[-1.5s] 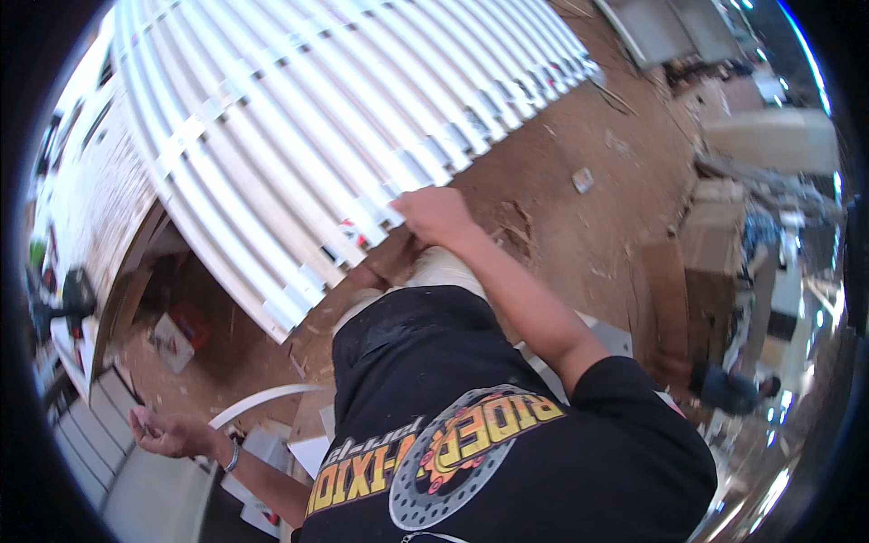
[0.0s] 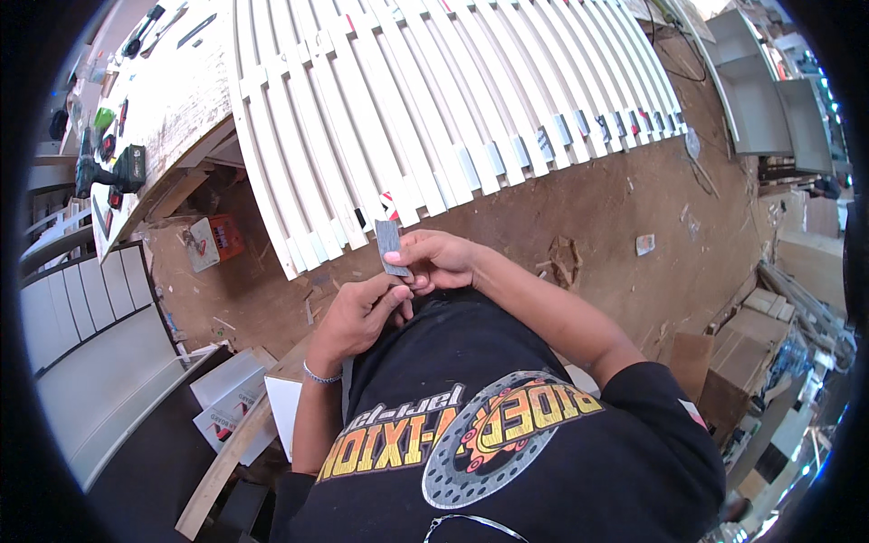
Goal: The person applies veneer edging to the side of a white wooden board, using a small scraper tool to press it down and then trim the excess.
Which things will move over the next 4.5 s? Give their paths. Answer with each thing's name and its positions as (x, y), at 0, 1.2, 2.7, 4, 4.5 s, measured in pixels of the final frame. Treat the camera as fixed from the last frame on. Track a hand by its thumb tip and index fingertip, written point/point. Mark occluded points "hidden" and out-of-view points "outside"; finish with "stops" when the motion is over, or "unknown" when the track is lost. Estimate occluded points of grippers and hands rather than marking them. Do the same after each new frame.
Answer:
long grey veneer edging strip: (242, 441) (346, 199) (299, 40) stops
short veneer edging piece: hidden hidden (434, 211) (427, 182) (422, 197)
left hand: (400, 283)/(407, 293) outside (408, 169)/(393, 157) (415, 168)/(409, 147) (407, 183)/(408, 177)
right hand: (387, 249)/(402, 268) outside (442, 232)/(447, 232) (430, 210)/(436, 213) (429, 218)/(436, 217)

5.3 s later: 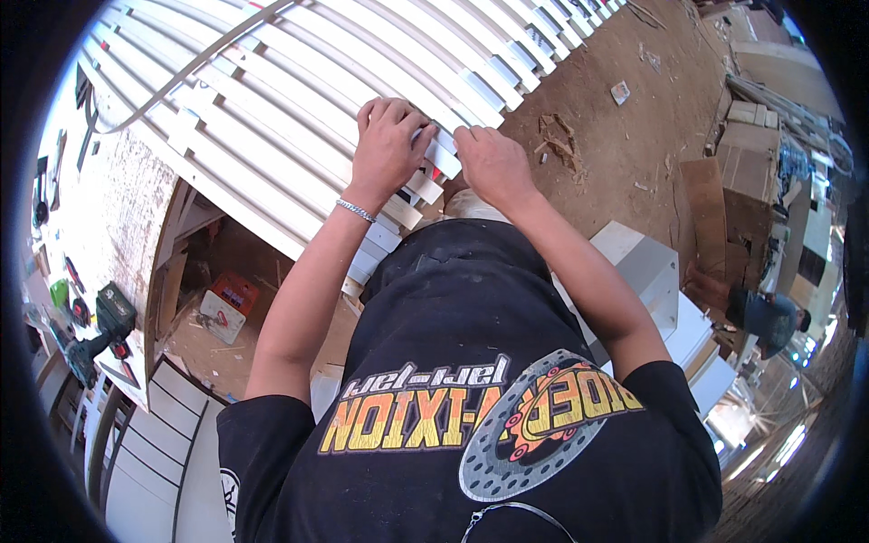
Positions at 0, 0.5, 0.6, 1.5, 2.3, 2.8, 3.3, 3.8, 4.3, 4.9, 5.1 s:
long grey veneer edging strip: (174, 81) (174, 81) (174, 81) (174, 81) (174, 81) (257, 64) (186, 263) (214, 287) (194, 338) (156, 264) (191, 253)
short veneer edging piece: hidden hidden hidden hidden hidden hidden hidden hidden hidden (481, 100) (474, 136)
left hand: (432, 129)/(427, 123) (431, 130)/(427, 126) (434, 133)/(429, 129) (435, 131)/(427, 128) (411, 15)/(407, 7) (321, 33)/(322, 31) (390, 109)/(358, 71) (402, 77)/(401, 85) (446, 72)/(434, 89) outside (411, 88)/(403, 80)
right hand: (461, 147)/(466, 145) (460, 144)/(464, 141) (463, 146)/(469, 144) (469, 130)/(470, 127) (493, 91)/(486, 84) (533, 85)/(538, 67) (480, 66)/(467, 37) (470, 22)/(455, 23) (458, 60)/(438, 68) (483, 127)/(486, 129) (487, 163)/(491, 159)

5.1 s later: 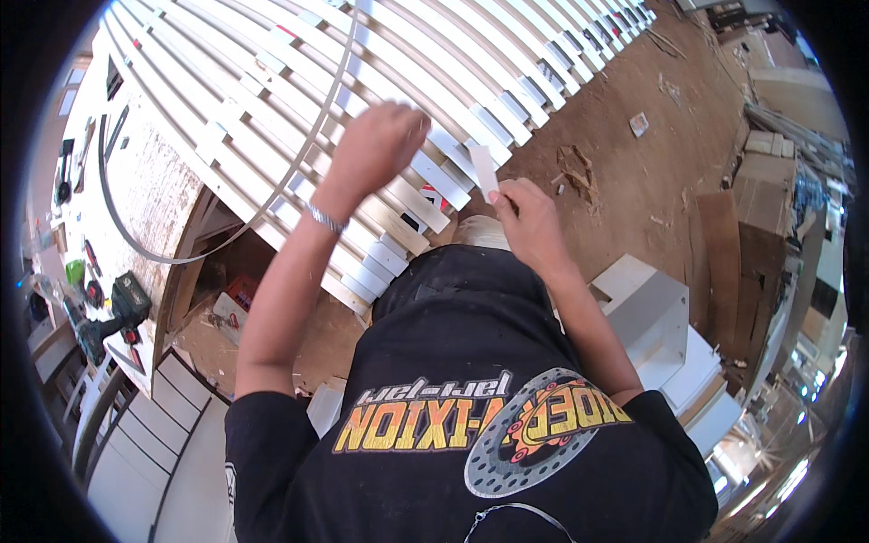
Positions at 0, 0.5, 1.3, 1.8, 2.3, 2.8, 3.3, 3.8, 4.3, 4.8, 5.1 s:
long grey veneer edging strip: (204, 254) (204, 254) (204, 254) (204, 254) (204, 254) (197, 266) (178, 322) (176, 279) (190, 273) stops
short veneer edging piece: (483, 170) (465, 183) (440, 179) (439, 178) (436, 173) hidden hidden hidden hidden hidden hidden
short veneer edging piece: hidden hidden hidden hidden hidden hidden hidden (487, 125) (467, 174) (434, 211) (424, 207)
left hand: (425, 122)/(418, 113) (421, 172)/(398, 167) (415, 168)/(397, 160) (421, 171)/(395, 161) (417, 167)/(393, 161) (362, 36)/(337, 34) (403, 151)/(398, 149) (461, 136)/(447, 139) (408, 128)/(399, 114) (397, 188)/(373, 182) (396, 186)/(371, 178)
right hand: (494, 197)/(499, 193) (471, 218)/(479, 218) (460, 210)/(465, 209) (459, 210)/(461, 206) (457, 202)/(459, 201) (452, 200)/(460, 194) (457, 115)/(444, 107) (479, 136)/(459, 132) (480, 195)/(482, 194) (450, 229)/(456, 228) (438, 228)/(447, 230)

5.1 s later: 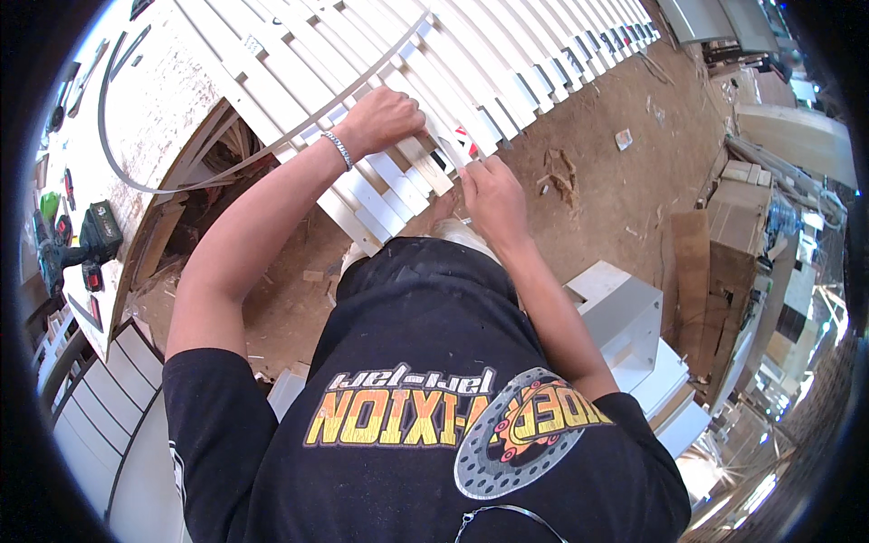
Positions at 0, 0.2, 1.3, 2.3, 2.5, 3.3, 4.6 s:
long grey veneer edging strip: (190, 186) (190, 186) (170, 199) (134, 157) (156, 140) (168, 134) (168, 134)
short veneer edging piece: hidden hidden hidden (499, 104) (484, 142) (428, 169) (420, 156)
left hand: (422, 133)/(398, 123) (425, 132)/(401, 121) (413, 69)/(402, 74) (432, 61)/(429, 53) (400, 20)/outside (398, 146)/(383, 123) (401, 144)/(383, 128)
right hand: (464, 174)/(471, 178) (461, 177)/(469, 179) (462, 138)/(469, 143) (473, 119)/(461, 117) (474, 160)/(474, 152) (447, 190)/(450, 192) (439, 191)/(441, 191)

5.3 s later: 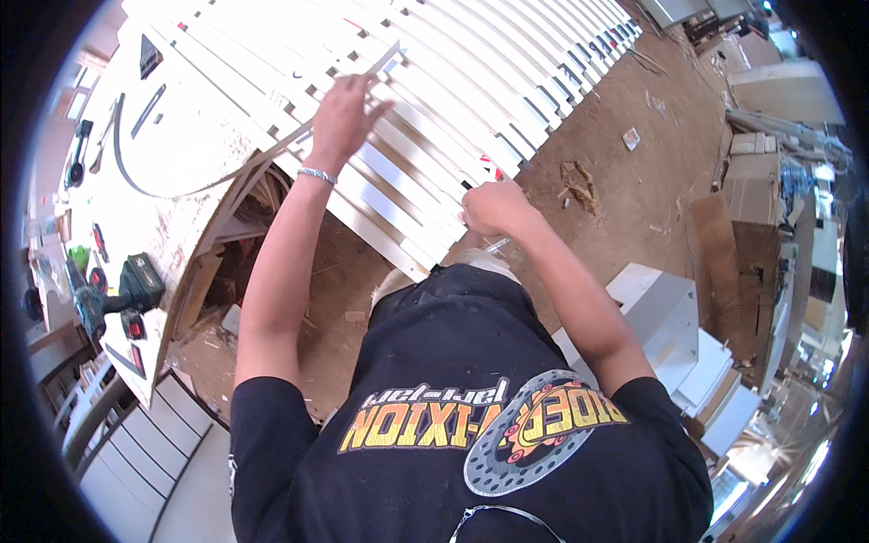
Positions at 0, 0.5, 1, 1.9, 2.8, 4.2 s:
long grey veneer edging strip: (197, 190) (187, 205) (183, 235) (187, 223) stops
short veneer edging piece: hidden hidden (472, 141) (460, 227) (444, 218) (439, 211)
left hand: (392, 105)/(377, 88) (416, 136)/(409, 136) (431, 160)/(419, 158) (416, 204)/(414, 172) (414, 200)/(398, 186) (417, 200)/(400, 186)
right hand: (463, 214)/(472, 209) (447, 123)/(440, 117) (447, 148)/(435, 143) (474, 240)/(478, 239) (457, 243)/(463, 242) (458, 240)/(461, 238)

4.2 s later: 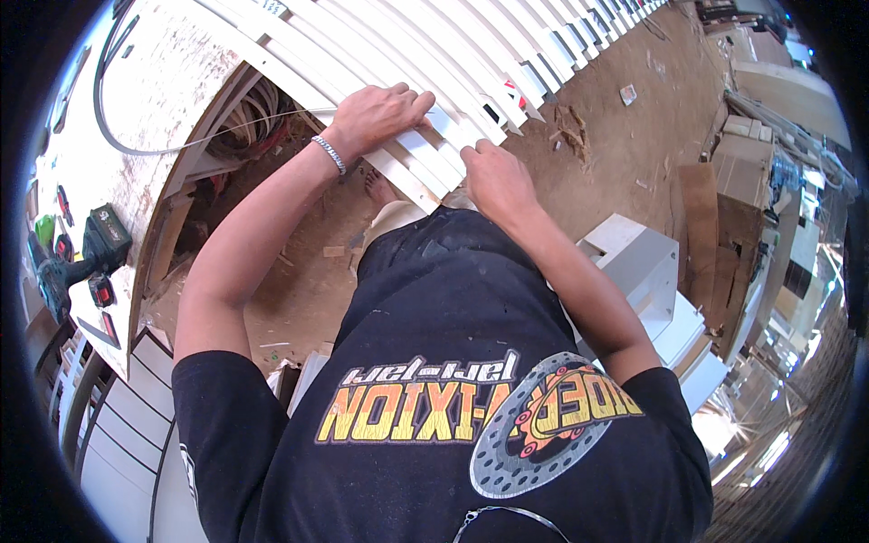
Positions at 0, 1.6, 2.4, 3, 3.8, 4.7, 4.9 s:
long grey veneer edging strip: (156, 152) (171, 150) (170, 132) stops
short veneer edging piece: hidden hidden (510, 158) (438, 178) (437, 170) (425, 163) (424, 161)
left hand: (429, 120)/(410, 103) (451, 104)/(430, 113) (420, 49)/(425, 24) (386, 137)/(393, 97) (396, 143)/(378, 120) (403, 141)/(383, 121) (404, 141)/(383, 120)
right hand: (471, 167)/(474, 165) (469, 106)/(448, 96) (496, 168)/(499, 166) (453, 196)/(458, 193) (455, 191)/(459, 188) (450, 194)/(448, 187) (451, 192)/(449, 186)

